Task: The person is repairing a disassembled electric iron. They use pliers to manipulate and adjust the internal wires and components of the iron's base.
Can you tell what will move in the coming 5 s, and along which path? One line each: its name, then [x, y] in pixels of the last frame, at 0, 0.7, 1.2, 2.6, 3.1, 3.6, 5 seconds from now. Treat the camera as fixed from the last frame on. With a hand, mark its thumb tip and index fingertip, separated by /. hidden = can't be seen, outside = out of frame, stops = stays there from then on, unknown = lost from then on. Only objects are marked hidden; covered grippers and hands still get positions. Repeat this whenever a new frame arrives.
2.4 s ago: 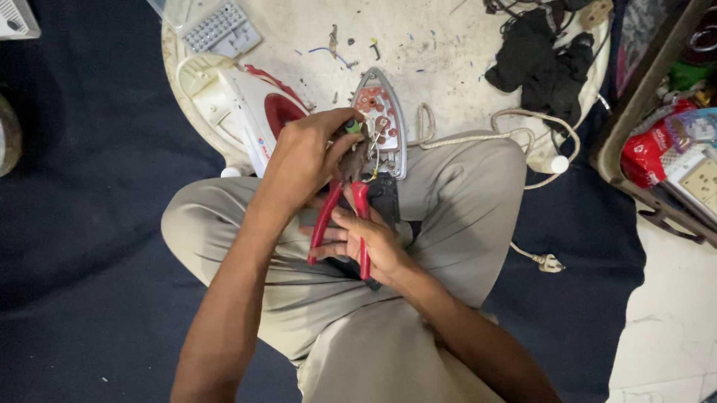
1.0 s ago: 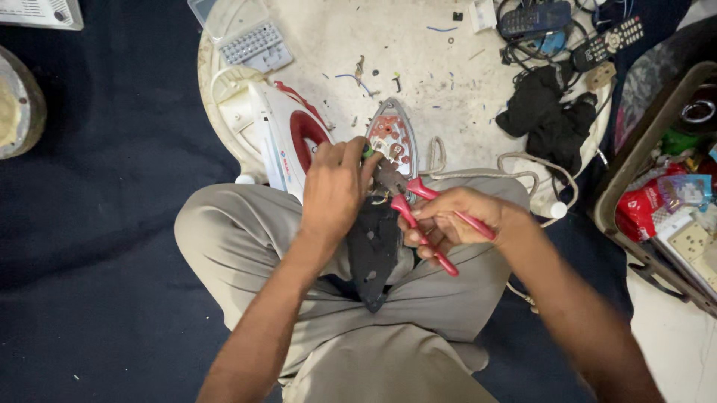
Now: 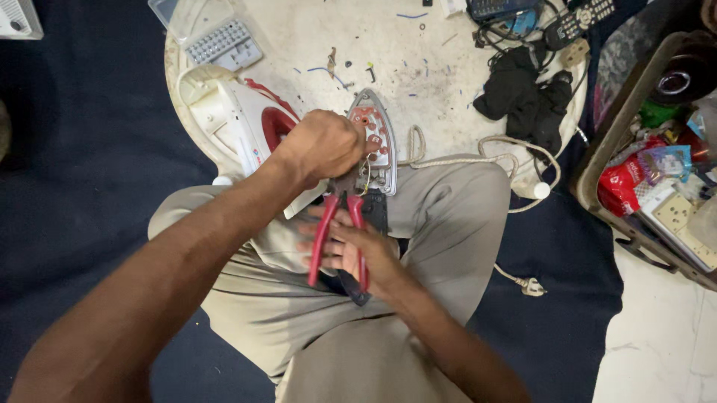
red-handled pliers: [342, 215] [354, 226] [393, 207] [366, 222] [392, 209] [355, 223] [329, 221]
left hand: [364, 148]/[340, 142] [355, 147]/[351, 147] [346, 153]/[345, 155] [341, 170]/[337, 169] [345, 161]/[345, 153] [338, 176]/[328, 172] [335, 171]/[327, 166]
right hand: [338, 224]/[316, 213] [347, 228]/[334, 235] [393, 213]/[384, 230] [364, 224]/[348, 230] [394, 210]/[378, 221] [354, 241]/[332, 228] [322, 224]/[308, 219]

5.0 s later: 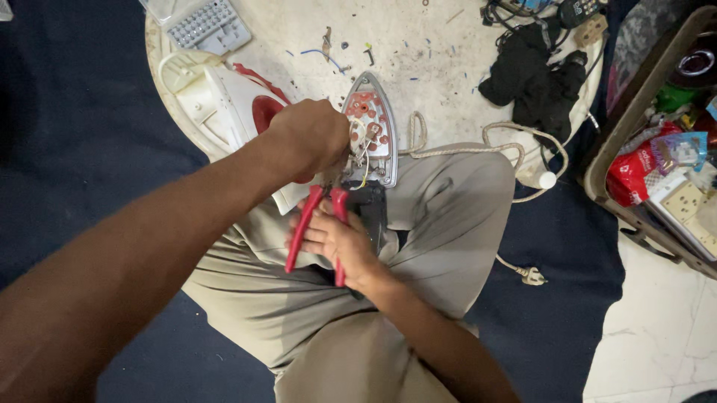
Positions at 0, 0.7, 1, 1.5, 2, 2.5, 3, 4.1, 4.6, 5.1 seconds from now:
red-handled pliers: [325, 210] [390, 200] [365, 204] [331, 205] [377, 200] [373, 200] [335, 212] [327, 210] [344, 210] [388, 200]
left hand: [330, 156]/[321, 151] [350, 159]/[335, 136] [314, 154]/[325, 136] [301, 158]/[317, 148] [342, 160]/[332, 148] [327, 151]/[325, 144] [327, 155]/[323, 140] [324, 152]/[326, 127] [314, 152]/[321, 130] [322, 168]/[326, 157]
right hand: [317, 214]/[303, 208] [390, 199]/[370, 222] [371, 209]/[342, 212] [325, 207]/[309, 202] [374, 208]/[362, 218] [372, 207]/[356, 213] [336, 222]/[322, 193] [317, 208]/[300, 203] [336, 227]/[323, 211] [397, 204]/[372, 217]

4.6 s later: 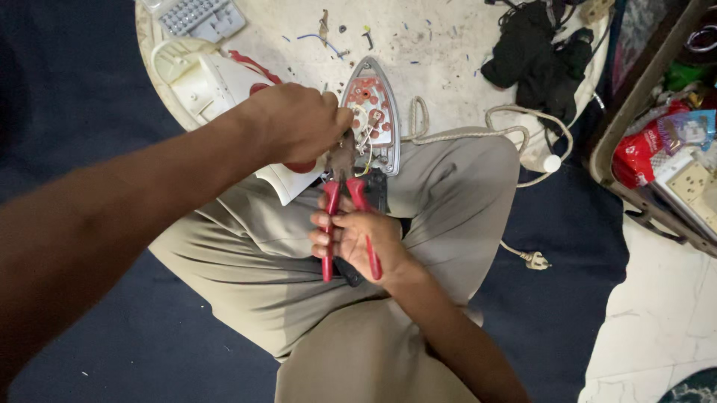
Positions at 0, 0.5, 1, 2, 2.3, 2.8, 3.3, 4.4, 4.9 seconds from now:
red-handled pliers: [345, 201] [391, 192] [403, 173] [345, 199] [383, 192] [413, 167] [327, 194] [336, 183] [326, 184]
left hand: [314, 142]/[322, 118] [322, 158]/[327, 146] [343, 132]/[341, 120] [360, 138]/[344, 110] [331, 147]/[345, 123] [353, 143]/[349, 134] [346, 138]/[333, 122] [351, 122]/[330, 118] [300, 149]/[321, 99]
right hand: [337, 219]/[324, 202] [400, 195]/[374, 209] [407, 178]/[378, 186] [337, 209]/[323, 204] [381, 198]/[368, 212] [420, 176]/[393, 189] [322, 196]/[306, 181] [330, 183]/[313, 175] [315, 196]/[307, 186]

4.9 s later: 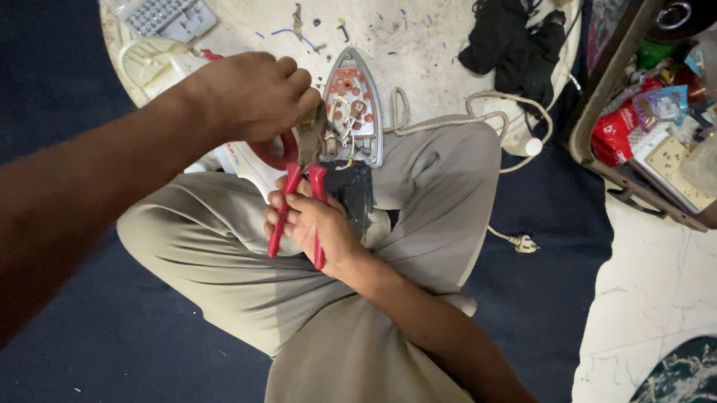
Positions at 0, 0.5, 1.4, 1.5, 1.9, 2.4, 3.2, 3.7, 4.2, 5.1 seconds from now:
red-handled pliers: [304, 184] [323, 194] [364, 178] [367, 176] [385, 148] [375, 186] [424, 85] [398, 60] stops
left hand: [274, 149]/[292, 98] [327, 128]/[305, 107] [324, 128]/[321, 123] [335, 118]/[312, 116] [317, 123]/[309, 121] [344, 124]/[329, 104] [335, 122]/[328, 104] [320, 131]/[322, 123] [314, 141]/[316, 137] [333, 148]/[330, 143]
right hand: [293, 196]/[284, 187] [320, 212]/[307, 200] [374, 191]/[354, 197] [378, 187]/[360, 197] [400, 149]/[376, 179] [392, 191]/[343, 188] [410, 102]/[412, 98] [386, 87]/[419, 53] [370, 123]/[369, 98] [367, 138]/[354, 119]

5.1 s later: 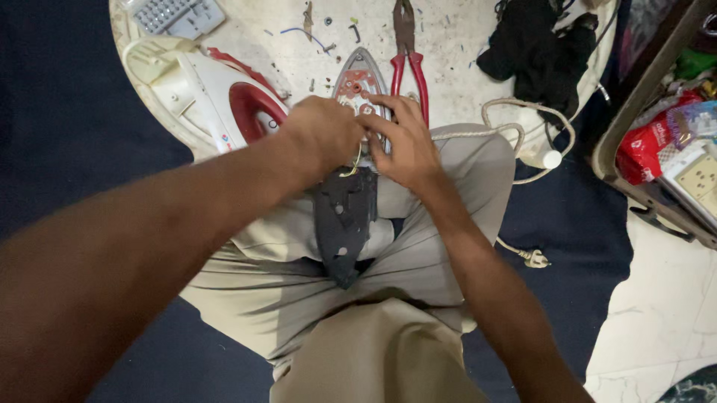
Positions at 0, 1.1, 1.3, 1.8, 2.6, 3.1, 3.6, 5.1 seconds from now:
left hand: [337, 147]/[334, 142] [342, 151]/[340, 149] [349, 150]/[342, 136] [357, 161]/[352, 131] [343, 159]/[337, 157] [349, 139]/[335, 134] [345, 161]/[340, 155] [343, 158]/[335, 154]
right hand: [373, 139]/[360, 118] [363, 149]/[364, 118] [365, 143]/[364, 117] [362, 149]/[364, 113] [364, 151]/[360, 117] [365, 148]/[360, 117] [361, 151]/[363, 113] [359, 154]/[359, 128]

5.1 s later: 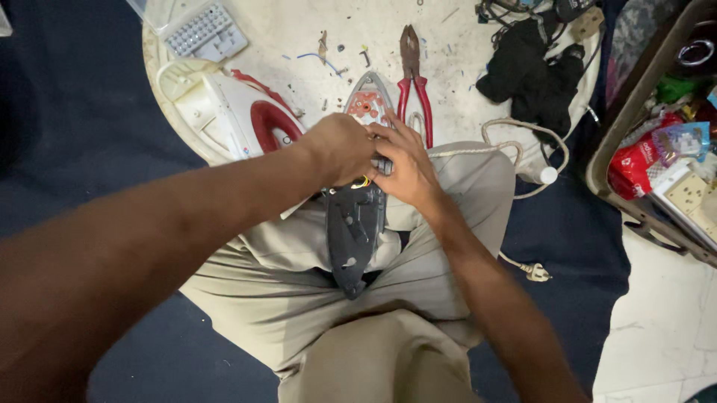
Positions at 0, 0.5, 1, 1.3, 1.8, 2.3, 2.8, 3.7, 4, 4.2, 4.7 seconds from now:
left hand: [353, 173]/[345, 170] [344, 172]/[349, 156] [355, 164]/[350, 156] [343, 163]/[335, 157] [359, 168]/[357, 164] [368, 148]/[364, 145] [365, 145]/[365, 140] [355, 149]/[345, 149] [365, 145]/[357, 144] [364, 146]/[357, 144] [344, 134]/[340, 132]
right hand: [368, 170]/[368, 146] [364, 171]/[367, 152] [367, 167]/[365, 149] [369, 162]/[366, 144] [372, 160]/[366, 139] [375, 161]/[368, 137] [376, 147]/[379, 142] [371, 147]/[368, 116] [374, 146]/[367, 113] [374, 145]/[370, 103] [375, 141]/[369, 103]

